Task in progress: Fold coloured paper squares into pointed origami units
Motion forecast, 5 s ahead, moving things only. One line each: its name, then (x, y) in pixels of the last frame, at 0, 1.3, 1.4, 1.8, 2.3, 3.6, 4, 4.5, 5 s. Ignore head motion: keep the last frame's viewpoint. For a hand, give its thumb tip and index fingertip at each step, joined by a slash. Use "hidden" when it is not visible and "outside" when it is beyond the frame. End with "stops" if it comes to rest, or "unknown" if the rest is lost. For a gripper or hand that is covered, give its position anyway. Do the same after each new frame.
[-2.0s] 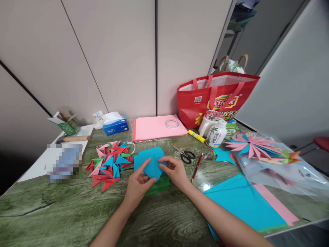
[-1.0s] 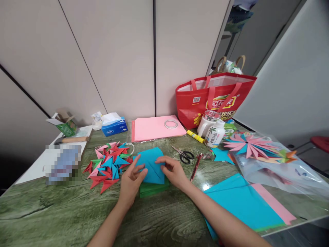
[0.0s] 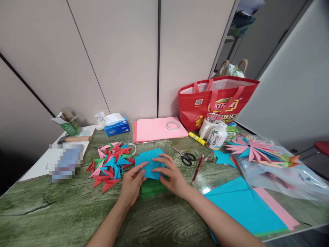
left hand: (147, 170)/(148, 163) (151, 175)/(151, 163) (151, 175)/(151, 163) (151, 174)/(151, 164) (151, 174)/(153, 165) (149, 172)/(150, 168) (154, 178)/(155, 170) (153, 175)/(154, 167) (151, 173)/(151, 165)
right hand: (162, 174)/(153, 173) (158, 171)/(160, 174) (157, 171)/(161, 174) (157, 171)/(162, 175) (158, 172)/(162, 167) (159, 173)/(157, 169) (158, 176)/(159, 169) (157, 174)/(158, 167) (157, 172)/(161, 173)

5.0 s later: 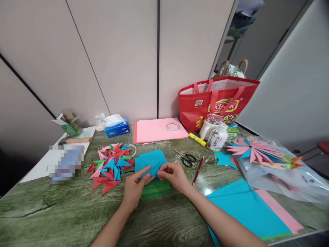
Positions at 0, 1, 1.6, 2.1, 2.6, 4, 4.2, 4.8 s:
blue folded paper square: (154, 172) (155, 170) (153, 171) (155, 172) (155, 172) (152, 179) (152, 180) (150, 181)
left hand: (151, 174)/(151, 166) (153, 176)/(153, 169) (154, 178)/(146, 162) (152, 174)/(148, 168) (150, 173)/(148, 165) (155, 176)/(148, 185) (157, 178)/(152, 185) (156, 179)/(156, 185)
right hand: (157, 173)/(161, 174) (156, 179)/(158, 166) (156, 179)/(160, 167) (157, 176)/(156, 173) (157, 175)/(156, 172) (159, 178)/(151, 165) (159, 179)/(151, 165) (152, 182)/(149, 168)

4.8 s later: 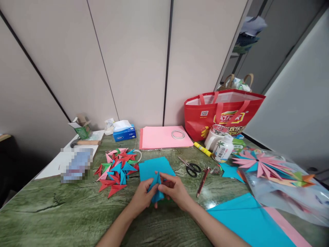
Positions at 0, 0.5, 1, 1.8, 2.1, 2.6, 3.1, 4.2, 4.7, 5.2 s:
blue folded paper square: (156, 187) (160, 189) (159, 194) (160, 193) (158, 192) (159, 187) (159, 184) (159, 185) (155, 181) (154, 181)
left hand: (162, 185)/(162, 192) (162, 186)/(162, 193) (160, 185)/(158, 199) (168, 194)/(165, 197) (165, 188)/(164, 191) (163, 184)/(160, 189) (165, 190)/(164, 190) (162, 187)/(167, 188) (160, 180)/(162, 180) unknown
right hand: (158, 188)/(156, 174) (163, 178)/(157, 179) (161, 184)/(160, 182) (161, 181)/(162, 184) (163, 183)/(161, 177) (165, 180)/(162, 173) (163, 180)/(161, 179) (163, 188)/(162, 179) (162, 186)/(160, 179) (162, 186)/(160, 186)

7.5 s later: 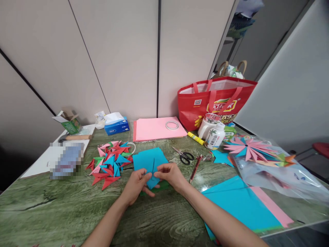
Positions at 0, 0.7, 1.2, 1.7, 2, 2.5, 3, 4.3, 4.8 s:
blue folded paper square: (153, 175) (154, 176) (155, 178) (156, 179) (158, 183) (158, 186) (158, 184) (151, 169) (151, 168)
left hand: (155, 174)/(155, 177) (158, 179)/(152, 180) (160, 180)/(153, 181) (161, 182)/(158, 181) (163, 186)/(163, 187) (165, 185)/(166, 184) (165, 184)/(162, 184) (152, 171)/(148, 167) (151, 173)/(149, 168)
right hand: (154, 175)/(157, 173) (156, 170)/(157, 171) (157, 167)/(157, 167) (159, 165)/(157, 167) (158, 164)/(162, 173) (157, 167)/(160, 177) (157, 166)/(160, 177) (156, 167)/(157, 168) (153, 174)/(153, 168)

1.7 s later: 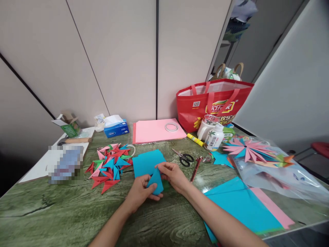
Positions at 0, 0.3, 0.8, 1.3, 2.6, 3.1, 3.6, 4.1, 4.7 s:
blue folded paper square: (156, 182) (158, 185) (158, 188) (158, 186) (151, 171) (151, 170) (152, 172) (152, 171) (153, 174)
left hand: (161, 184)/(158, 183) (163, 189)/(163, 189) (165, 188)/(166, 187) (165, 186)/(162, 186) (152, 173)/(148, 170) (151, 176)/(149, 171) (149, 175)/(151, 171) (148, 175)/(151, 172) (150, 176)/(149, 174)
right hand: (159, 167)/(157, 169) (158, 166)/(162, 175) (157, 169)/(160, 179) (157, 169)/(160, 179) (156, 170)/(157, 170) (153, 176)/(153, 170) (154, 175)/(152, 171) (156, 173)/(152, 169) (154, 177)/(153, 173)

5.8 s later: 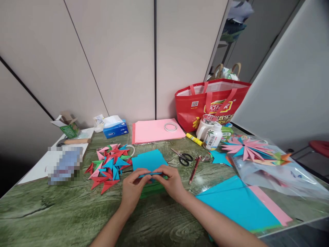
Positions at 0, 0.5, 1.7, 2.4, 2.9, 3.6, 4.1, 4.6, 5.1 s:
left hand: (150, 176)/(151, 175) (149, 176)/(149, 177) (150, 175)/(149, 170) (150, 177)/(149, 172) (149, 174)/(144, 166) (151, 175)/(149, 177) (153, 176)/(150, 180) (152, 175)/(146, 182) (150, 173)/(147, 180)

